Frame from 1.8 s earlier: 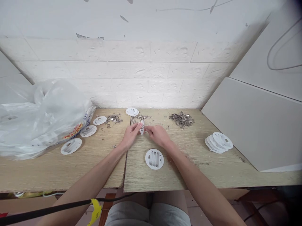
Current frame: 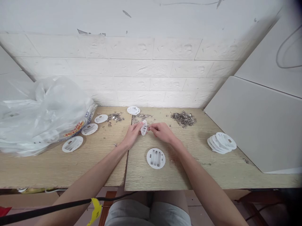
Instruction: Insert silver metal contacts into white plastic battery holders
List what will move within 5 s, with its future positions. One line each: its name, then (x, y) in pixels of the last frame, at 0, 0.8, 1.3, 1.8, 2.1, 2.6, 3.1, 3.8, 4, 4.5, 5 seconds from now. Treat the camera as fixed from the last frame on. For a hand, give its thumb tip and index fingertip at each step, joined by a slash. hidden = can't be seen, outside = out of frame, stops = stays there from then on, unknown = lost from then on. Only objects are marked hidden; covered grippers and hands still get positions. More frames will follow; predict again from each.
left hand: (144, 122)/(148, 127) (147, 126)/(148, 132) (145, 123)/(148, 128) (146, 125)/(150, 128) (146, 125)/(150, 128) (146, 125)/(150, 126) (145, 123)/(149, 125) (149, 127)/(150, 123) (147, 126)/(148, 122) stops

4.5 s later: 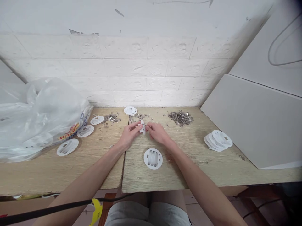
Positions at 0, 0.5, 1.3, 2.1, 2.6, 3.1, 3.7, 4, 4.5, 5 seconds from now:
round white plastic battery holder: (143, 127) (143, 127) (140, 126) (138, 126) (140, 133) (138, 143) (136, 145) (135, 146) (139, 140) (139, 140)
small screwdriver: hidden hidden hidden (145, 129) (148, 129) (160, 118) (163, 116) (160, 118) (155, 123) (155, 121)
left hand: (142, 125)/(143, 122) (143, 125)/(144, 122) (139, 122)/(141, 123) (134, 124)/(135, 124) (136, 128)/(137, 128) (136, 138)/(135, 141) (136, 141)/(136, 143) (137, 141)/(138, 143) (137, 132)/(138, 135) unknown
right hand: (147, 126)/(146, 132) (147, 127)/(146, 132) (146, 129)/(146, 133) (142, 129)/(141, 129) (143, 127)/(142, 128) (153, 116)/(153, 121) (156, 113)/(155, 118) (153, 116)/(152, 120) (153, 121)/(151, 125) (153, 123)/(152, 120)

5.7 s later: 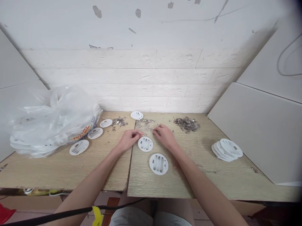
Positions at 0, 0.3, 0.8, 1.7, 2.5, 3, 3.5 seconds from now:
round white plastic battery holder: (145, 144) (145, 144) (145, 144) (157, 149) (158, 168) (241, 144) (227, 149)
round white plastic battery holder: (159, 164) (159, 164) (159, 164) (159, 164) (157, 170) (238, 146) hidden
small screwdriver: (156, 131) (156, 132) (156, 129) (164, 138) (159, 164) (249, 140) (246, 143)
left hand: (140, 135)/(143, 136) (139, 135)/(143, 135) (141, 135)/(143, 136) (138, 130)/(139, 129) (122, 133)/(123, 131) (95, 154)/(94, 141) (94, 154)/(94, 143)
right hand: (155, 131)/(154, 133) (155, 133)/(155, 133) (155, 131)/(153, 129) (158, 141)/(161, 146) (152, 177)/(152, 157) (228, 140)/(246, 136) (231, 144)/(244, 136)

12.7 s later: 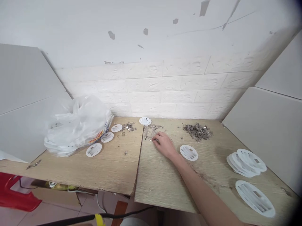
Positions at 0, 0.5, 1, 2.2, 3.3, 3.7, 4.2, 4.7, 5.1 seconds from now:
round white plastic battery holder: (117, 128) (119, 128) (120, 127) (153, 131) (148, 138) (148, 135) (149, 136) (149, 138) (149, 136)
small screwdriver: hidden hidden hidden (169, 128) (165, 131) (166, 129) (161, 131) (160, 136) (168, 129)
right hand: (154, 140)/(153, 141) (154, 137)/(150, 135) (187, 130)/(186, 129) (161, 131)/(158, 129) (156, 136)/(156, 134) (156, 134)/(157, 133) (154, 136)/(154, 135) (153, 139)/(153, 140) (159, 131)/(160, 131)

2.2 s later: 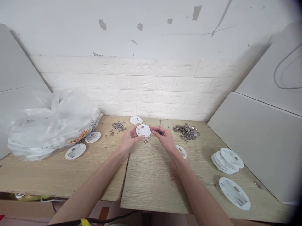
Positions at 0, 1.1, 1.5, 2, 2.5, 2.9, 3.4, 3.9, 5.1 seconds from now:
round white plastic battery holder: (143, 131) (139, 138) (139, 135) (139, 136) (139, 138) (140, 135) (143, 138) stops
small screwdriver: (160, 128) (156, 130) (157, 128) (152, 131) (151, 135) (159, 128) (151, 131) (149, 135) (150, 135)
left hand: (145, 136)/(141, 123) (143, 136)/(143, 134) (142, 135)/(142, 134) (142, 135)/(141, 135) (142, 136)/(142, 138) (143, 134)/(142, 130) (146, 137)/(142, 134) (146, 135)/(145, 135) (147, 135)/(147, 135)
right hand: (152, 131)/(149, 129) (146, 135)/(146, 134) (147, 134)/(148, 133) (145, 135)/(145, 135) (144, 138)/(144, 140) (150, 131)/(151, 130) (148, 134)/(147, 134) (145, 137)/(146, 138) (147, 135)/(146, 136)

